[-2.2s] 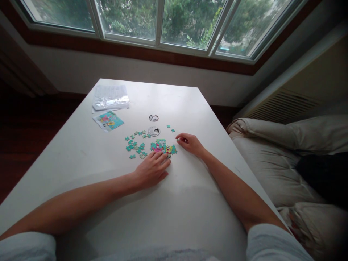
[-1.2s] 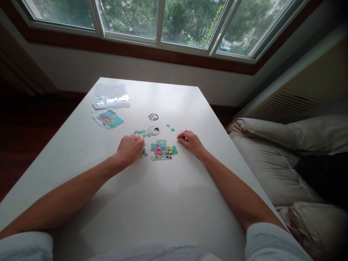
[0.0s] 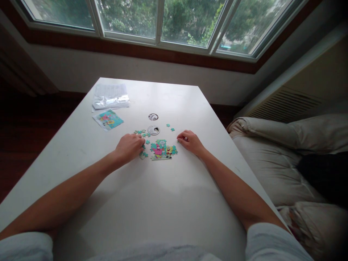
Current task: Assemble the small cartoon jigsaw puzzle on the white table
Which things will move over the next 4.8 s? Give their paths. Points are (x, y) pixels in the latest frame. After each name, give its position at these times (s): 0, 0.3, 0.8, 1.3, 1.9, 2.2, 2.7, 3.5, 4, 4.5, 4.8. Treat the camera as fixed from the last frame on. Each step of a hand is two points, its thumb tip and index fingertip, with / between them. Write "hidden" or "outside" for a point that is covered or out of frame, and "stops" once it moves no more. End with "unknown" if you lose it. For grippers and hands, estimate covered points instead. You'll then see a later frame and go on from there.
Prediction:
small teal patterned jigsaw piece: hidden hidden hidden hidden hidden (148, 144) (150, 148) (154, 149) (155, 152) (156, 153) hidden
left hand: (143, 147)/(142, 147) (143, 147)/(143, 147) (143, 147)/(146, 146) (143, 147)/(140, 149) (148, 149)/(144, 150) (148, 149)/(147, 149) (147, 150)/(150, 149) (153, 151)/(156, 150) (153, 153)/(154, 153) (156, 154)/(155, 154) (157, 155)/(155, 157)
right hand: (179, 139)/(178, 140) (179, 139)/(178, 140) (179, 139)/(178, 140) (179, 139)/(178, 140) (179, 139)/(178, 140) (179, 139)/(178, 140) (179, 139)/(178, 140) (168, 156)/(164, 147) stops

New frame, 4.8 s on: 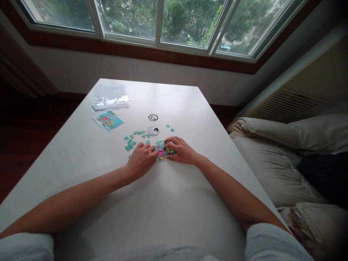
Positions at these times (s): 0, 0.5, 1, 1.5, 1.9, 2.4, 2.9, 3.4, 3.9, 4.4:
small multicoloured jigsaw piece: hidden hidden hidden hidden (139, 134) (137, 136) (140, 135) (142, 135) (144, 132) (161, 145)
left hand: (157, 155)/(154, 158) (149, 153)/(154, 144) (153, 154)/(157, 140) (144, 136)/(145, 134) (140, 135)/(142, 131) (140, 137)/(140, 136) (141, 136)/(144, 134) (142, 137)/(145, 136) (144, 135)/(146, 132) (163, 147)/(158, 145)
right hand: (167, 158)/(164, 149) (167, 154)/(165, 147) (169, 149)/(167, 143) unknown

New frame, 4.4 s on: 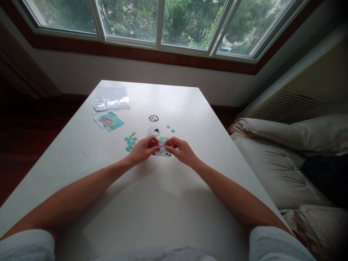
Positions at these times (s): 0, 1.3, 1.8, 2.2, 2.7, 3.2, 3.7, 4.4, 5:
teal jigsaw piece: (169, 127) (169, 127) (169, 127) (169, 127) (167, 129) (169, 139) (170, 140) stops
small multicoloured jigsaw piece: (162, 146) (170, 147) (172, 148) hidden hidden hidden hidden hidden hidden
left hand: (163, 148)/(158, 146) (162, 164)/(167, 156) (161, 164)/(166, 156) (162, 166)/(167, 159) (163, 167)/(167, 162) (163, 166)/(167, 161) (164, 167)/(167, 163) (164, 168)/(168, 163) (165, 170)/(168, 162)
right hand: (165, 147)/(166, 146) (172, 151)/(172, 152) (171, 151)/(173, 148) (177, 134)/(176, 134) (167, 132)/(166, 127) (171, 141)/(169, 137) (170, 142)/(169, 139) (174, 141)/(169, 140) (177, 138)/(172, 138)

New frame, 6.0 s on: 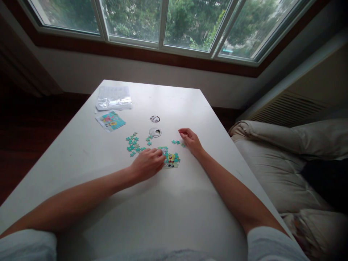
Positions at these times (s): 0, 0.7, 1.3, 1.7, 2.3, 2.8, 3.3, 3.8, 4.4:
partly assembled cartoon jigsaw puzzle: (167, 157) (165, 159) (165, 159) (165, 159) (165, 159) (165, 159) (165, 159) (160, 153) (160, 153)
small teal patterned jigsaw piece: hidden hidden hidden (148, 141) (152, 145) (157, 148) (165, 146) (169, 147) (166, 148)
left hand: (162, 163)/(161, 162) (139, 145)/(139, 145) (142, 148)/(142, 148) (144, 146)/(145, 148) (151, 149)/(151, 149) (158, 150)/(156, 146) (161, 156)/(159, 157) (160, 167)/(161, 162) (160, 167)/(163, 161)
right hand: (181, 135)/(179, 132) (186, 132)/(182, 130) (185, 132)/(181, 131) (185, 132)/(181, 131) (183, 133)/(180, 132) (168, 145)/(167, 144) (168, 147)/(163, 143) (169, 145)/(170, 145) (167, 148)/(166, 147)

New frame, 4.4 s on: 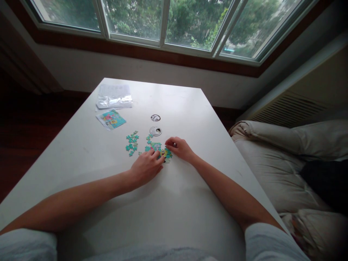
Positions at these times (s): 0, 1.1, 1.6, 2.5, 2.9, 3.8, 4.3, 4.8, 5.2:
bunch of loose teal jigsaw pieces: (133, 143) (133, 143) (132, 138) hidden hidden (138, 132) (136, 132) (137, 132) hidden
left hand: (161, 165)/(164, 159) (159, 159)/(161, 152) (149, 152)/(151, 138) (149, 137)/(149, 124) (149, 137)/(151, 125) (140, 130)/(144, 125) (133, 126)/(136, 125) (138, 132)/(141, 133) (143, 135)/(146, 134)
right hand: (167, 147)/(167, 146) (171, 142)/(169, 143) (184, 135)/(181, 131) unknown

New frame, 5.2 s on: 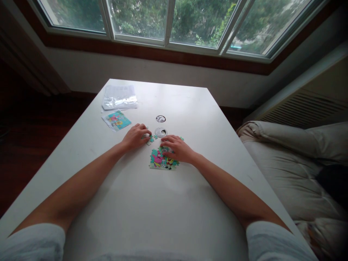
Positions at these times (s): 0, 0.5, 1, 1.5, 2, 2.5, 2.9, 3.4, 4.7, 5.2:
partly assembled cartoon jigsaw puzzle: (164, 159) (164, 157) (164, 157) (164, 157) (164, 157) (164, 154) stops
pale teal jigsaw edge piece: (148, 144) (148, 144) (148, 144) (148, 144) (150, 142) (149, 144) (149, 142) (150, 144) (151, 155) (152, 156)
left hand: (149, 137)/(152, 136) (148, 135)/(151, 136) (149, 136)/(151, 136) (149, 141)/(149, 140) (149, 140)/(153, 142) (148, 146)/(150, 143) (149, 142)/(146, 144) (151, 145)/(150, 144) (149, 158)/(148, 158) (151, 159)/(148, 160)
right hand: (163, 154)/(161, 147) (163, 152)/(162, 146) (164, 150)/(162, 145) (171, 140)/(169, 140) (168, 144)/(167, 142) (166, 151)/(165, 144) stops

